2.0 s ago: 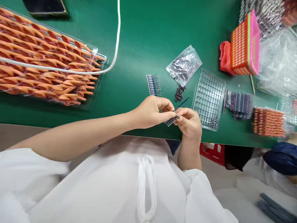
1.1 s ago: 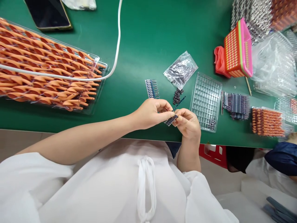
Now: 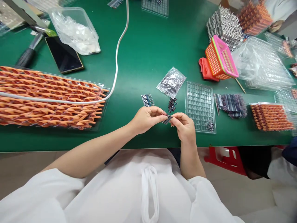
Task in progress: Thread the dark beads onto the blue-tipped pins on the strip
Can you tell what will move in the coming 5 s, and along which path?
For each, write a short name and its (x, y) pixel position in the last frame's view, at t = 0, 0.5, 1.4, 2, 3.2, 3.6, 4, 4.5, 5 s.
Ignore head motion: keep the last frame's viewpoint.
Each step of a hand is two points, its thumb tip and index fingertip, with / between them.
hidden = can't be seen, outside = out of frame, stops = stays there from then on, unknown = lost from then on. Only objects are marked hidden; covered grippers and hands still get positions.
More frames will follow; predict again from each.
blue strip of metal pins: (168, 120) (168, 127) (165, 116) (164, 117) (167, 120) (170, 124) stops
left hand: (169, 118)/(166, 117) (170, 125)/(167, 125) (168, 114)/(164, 114) (167, 114)/(164, 115) (168, 117)/(166, 117) (170, 121)/(167, 122) (170, 121)/(168, 121) (170, 121)/(168, 121) (170, 123)/(169, 123)
right hand: (173, 118)/(171, 118) (172, 123)/(170, 122) (205, 119)/(203, 116) (177, 113)/(174, 111) (178, 116)/(176, 117) (176, 116)/(175, 116) (176, 118)/(176, 116) stops

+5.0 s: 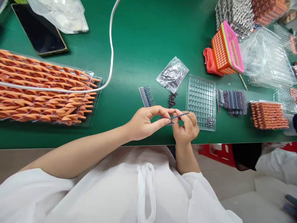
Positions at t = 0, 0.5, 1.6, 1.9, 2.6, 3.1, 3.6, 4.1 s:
left hand: (171, 121)/(170, 121) (171, 113)/(167, 112) (171, 114)/(167, 112) (170, 115)/(167, 113) (170, 115)/(166, 111) (170, 115)/(167, 115) (170, 116)/(168, 116) (169, 119)/(166, 120)
right hand: (175, 116)/(175, 113) (177, 116)/(177, 115) (175, 115)/(174, 115) (175, 115)/(174, 115) (174, 117)/(173, 116) (173, 118)/(172, 117) (173, 119)/(173, 117) (173, 122)/(172, 120)

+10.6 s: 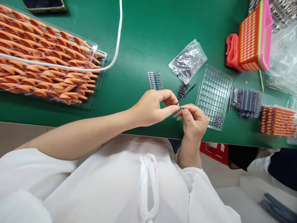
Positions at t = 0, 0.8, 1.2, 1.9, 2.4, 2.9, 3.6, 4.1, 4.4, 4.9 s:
blue strip of metal pins: (177, 111) (176, 112) (176, 112) (175, 115) (175, 115) (175, 115) (174, 115) (174, 116) (173, 118) (171, 121)
left hand: (178, 108)/(175, 109) (177, 108)/(174, 108) (176, 108)/(174, 109) (177, 110)/(174, 110) (177, 111)/(174, 111) (177, 111)/(174, 111) (176, 110)/(174, 111) (176, 111)/(173, 112) (175, 113)/(174, 113) (175, 116)/(173, 117)
right hand: (183, 110)/(182, 108) (182, 111)/(181, 110) (182, 110)/(180, 110) (181, 113)/(181, 112) (182, 114)/(181, 112) (181, 114)/(181, 112) (181, 114)/(181, 113) (180, 114)/(180, 113) (180, 116)/(180, 114) (178, 120)/(178, 117)

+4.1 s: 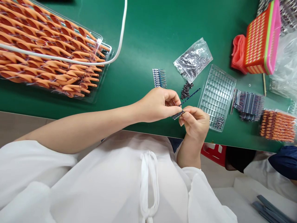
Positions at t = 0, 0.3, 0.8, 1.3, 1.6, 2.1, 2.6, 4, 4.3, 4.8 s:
blue strip of metal pins: (178, 115) (177, 117) (174, 119) (174, 119) (174, 120) (174, 120) (177, 117) (182, 111) (183, 113) (183, 109)
left hand: (180, 110)/(177, 110) (179, 112)/(178, 112) (179, 115)/(177, 115) (178, 115)/(176, 115) (178, 115)/(176, 116) (178, 115)/(176, 116) (181, 113)/(178, 112) (183, 108)/(179, 109) (186, 110)/(179, 108) (187, 107)/(180, 105)
right hand: (184, 113)/(184, 112) (184, 116)/(183, 114) (181, 119)/(182, 116) (180, 118)/(180, 116) (180, 118)/(180, 115) (180, 118)/(181, 116) (185, 115)/(182, 113) (188, 111)/(185, 109) (195, 114)/(191, 112) (229, 122)/(225, 120)

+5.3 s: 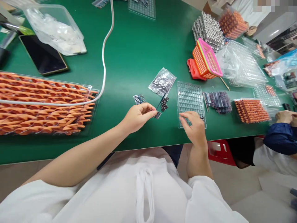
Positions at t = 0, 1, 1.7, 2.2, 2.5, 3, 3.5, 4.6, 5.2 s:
right hand: (183, 117)/(179, 114) (166, 115)/(164, 114) (163, 115)/(164, 113) (160, 116)/(160, 114) (161, 117)/(160, 115) (161, 117)/(161, 114) (161, 116)/(162, 113) stops

